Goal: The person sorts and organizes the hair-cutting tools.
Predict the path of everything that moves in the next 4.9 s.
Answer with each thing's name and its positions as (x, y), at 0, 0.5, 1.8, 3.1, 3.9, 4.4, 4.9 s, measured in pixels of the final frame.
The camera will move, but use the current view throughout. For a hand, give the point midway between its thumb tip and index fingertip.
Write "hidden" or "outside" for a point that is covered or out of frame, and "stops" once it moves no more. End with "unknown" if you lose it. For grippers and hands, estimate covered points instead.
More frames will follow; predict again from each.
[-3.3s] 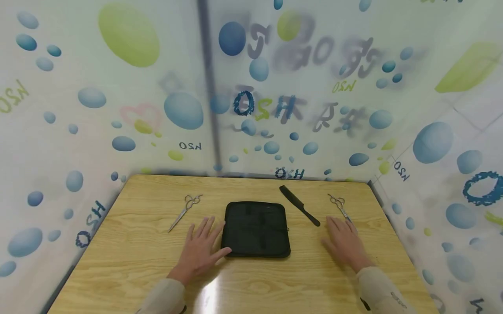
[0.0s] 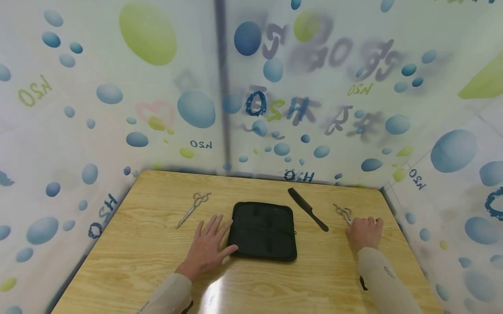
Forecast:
silver thinning scissors: (349, 220) (342, 218) (297, 217) (267, 234) (260, 238) (259, 238) (253, 231)
left hand: (230, 234) (229, 232) (234, 230) (251, 230) (253, 239) (253, 240) (246, 232)
right hand: (348, 232) (343, 229) (302, 222) (268, 234) (262, 237) (261, 237) (268, 229)

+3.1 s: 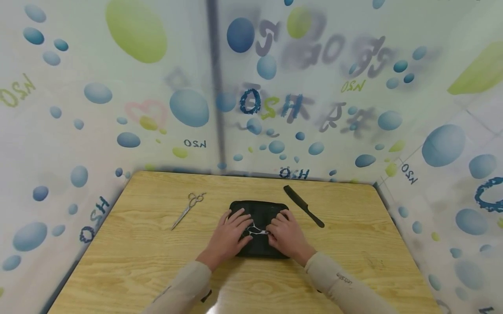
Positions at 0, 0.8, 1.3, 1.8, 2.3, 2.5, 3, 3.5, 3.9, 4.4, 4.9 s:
silver thinning scissors: (263, 232) (257, 237) (256, 237) (250, 229) (246, 224) (242, 221) (236, 216) (232, 216) stops
left hand: (248, 229) (250, 238) (250, 238) (242, 232) (236, 228) (233, 226) (231, 221) (226, 221) stops
right hand: (265, 232) (259, 236) (258, 236) (264, 227) (276, 224) (281, 224) (284, 224) (283, 224) (281, 227) (280, 230) (281, 232)

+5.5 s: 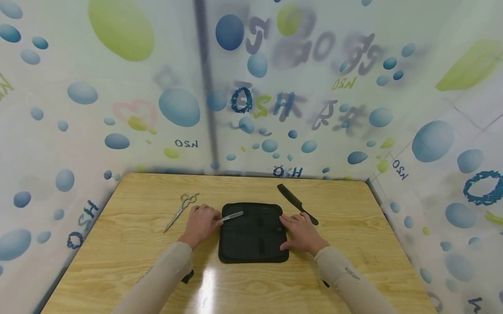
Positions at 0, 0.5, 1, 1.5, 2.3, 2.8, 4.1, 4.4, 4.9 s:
silver thinning scissors: (223, 219) (224, 216) (231, 215) (234, 213) (238, 213) (239, 213) (243, 212) (245, 211) (248, 211)
left hand: (218, 222) (220, 219) (225, 218) (228, 217) (232, 216) (221, 216) (225, 215) (228, 215) (231, 214)

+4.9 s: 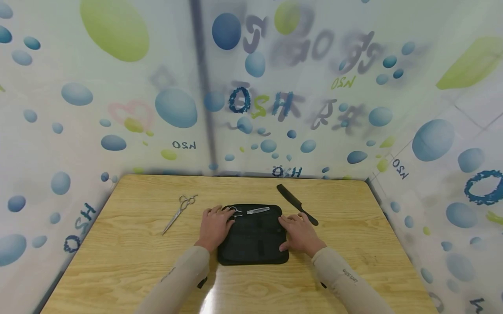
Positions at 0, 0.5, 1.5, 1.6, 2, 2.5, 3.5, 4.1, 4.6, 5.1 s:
silver hair-cutting scissors: (178, 213) (178, 213) (178, 213) (178, 213) (178, 213) (178, 214) (181, 213) (187, 217) (190, 219) (192, 217)
left hand: (230, 216) (232, 215) (215, 216) (208, 216) (180, 212) (172, 216) (174, 219) (180, 222) (184, 224) (188, 222)
right hand: (274, 234) (274, 233) (274, 233) (274, 234) (274, 232) (278, 223) stops

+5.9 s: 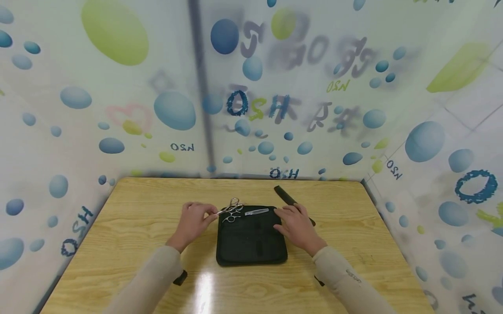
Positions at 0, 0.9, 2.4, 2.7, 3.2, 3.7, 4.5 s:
silver hair-cutting scissors: (220, 212) (254, 233) (256, 235) (258, 234) (267, 229) (279, 225) (282, 222)
left hand: (214, 215) (248, 231) (250, 234) (247, 233) (237, 233) (225, 231) (222, 232)
right hand: (270, 218) (256, 230) (258, 236) (260, 236) (268, 231) (279, 226) (281, 222)

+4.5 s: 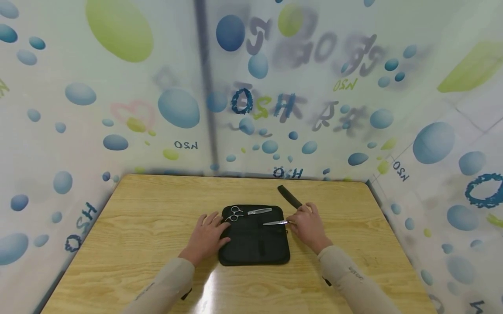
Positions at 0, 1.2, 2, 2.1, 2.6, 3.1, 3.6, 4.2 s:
silver hair-cutting scissors: (285, 222) (273, 222) (265, 224) (263, 224) (262, 223) (261, 224) (256, 225) (254, 225)
right hand: (284, 222) (274, 223) (265, 222) (264, 222) (263, 221) (268, 223) (260, 224) (258, 224)

